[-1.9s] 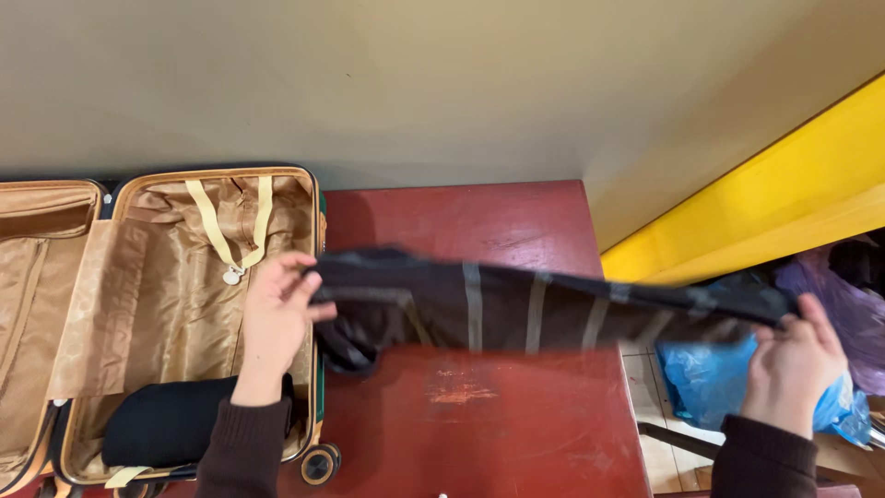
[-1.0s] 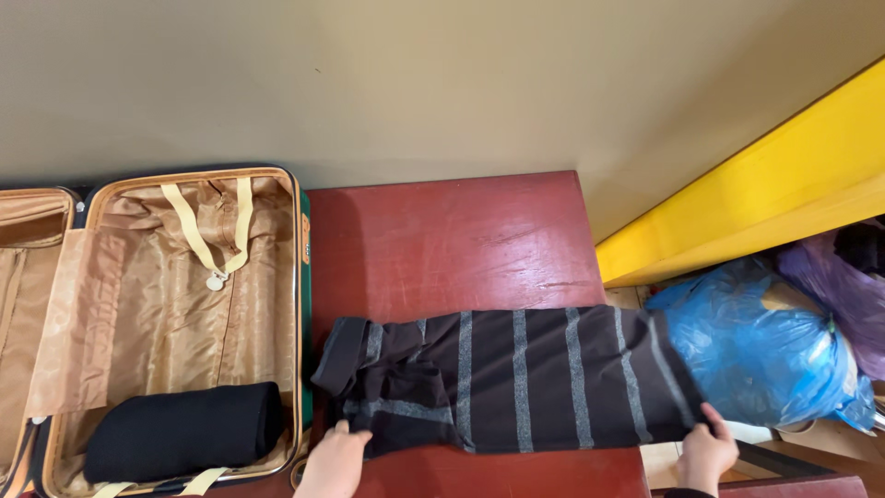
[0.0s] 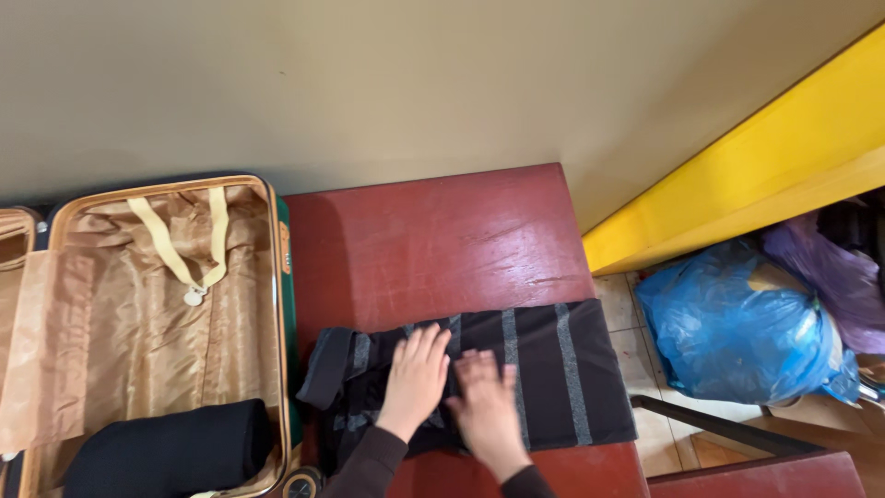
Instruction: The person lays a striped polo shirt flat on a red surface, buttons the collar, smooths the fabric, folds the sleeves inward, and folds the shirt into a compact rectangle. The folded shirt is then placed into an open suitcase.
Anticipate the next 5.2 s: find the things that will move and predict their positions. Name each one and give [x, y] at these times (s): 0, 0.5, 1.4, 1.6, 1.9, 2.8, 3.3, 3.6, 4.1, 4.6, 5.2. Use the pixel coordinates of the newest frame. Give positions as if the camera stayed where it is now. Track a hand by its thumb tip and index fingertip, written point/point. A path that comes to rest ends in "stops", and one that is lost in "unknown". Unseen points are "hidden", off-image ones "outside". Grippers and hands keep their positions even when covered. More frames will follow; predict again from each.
dark striped polo shirt: [473, 373] [470, 378] [464, 385] [466, 386] [464, 389] [472, 375] [475, 383] [473, 380] [472, 381] [472, 379] [468, 391]
left hand: [448, 359]/[445, 332] [412, 334]/[397, 329] [456, 425]/[451, 350] [458, 426]/[453, 348] [456, 424]/[452, 350] [382, 442]/[353, 414] [368, 430]/[366, 404] [358, 421]/[360, 406] [357, 404]/[368, 377] [354, 398]/[371, 366] [364, 432]/[353, 414]
right hand: [453, 401]/[466, 362] [550, 377]/[578, 346] [611, 338]/[630, 319] [475, 366]/[475, 333] [635, 348]/[651, 332] [503, 394]/[516, 358] [441, 432]/[422, 407] [430, 427]/[431, 412] [436, 392]/[422, 361] [433, 408]/[422, 388] [423, 441]/[418, 419]

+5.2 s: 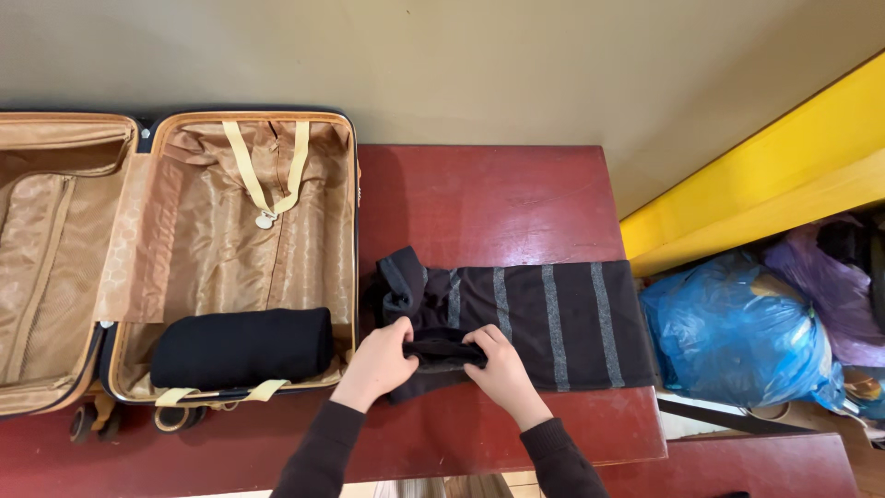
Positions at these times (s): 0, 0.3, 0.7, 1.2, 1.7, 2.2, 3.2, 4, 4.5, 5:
dark striped polo shirt: [514, 325] [515, 327] [515, 327] [516, 330] [515, 328] [523, 333] [530, 331] [530, 321] [535, 328] [527, 327]
left hand: [415, 354]/[407, 336] [417, 351]/[409, 340] [421, 345]/[421, 326] [405, 361]/[412, 326] [420, 315]/[407, 292] [403, 309]/[414, 312] [417, 306]/[402, 290] [408, 301]/[412, 290] [427, 310]/[424, 296] [405, 299]/[403, 289]
right hand: [469, 366]/[467, 345] [470, 358]/[467, 329] [480, 364]/[483, 350] [484, 353]/[478, 335] [498, 341]/[516, 308] [504, 337]/[526, 304] [453, 318]/[462, 293] [444, 292]/[440, 281] [446, 314]/[450, 301] [454, 306]/[462, 295]

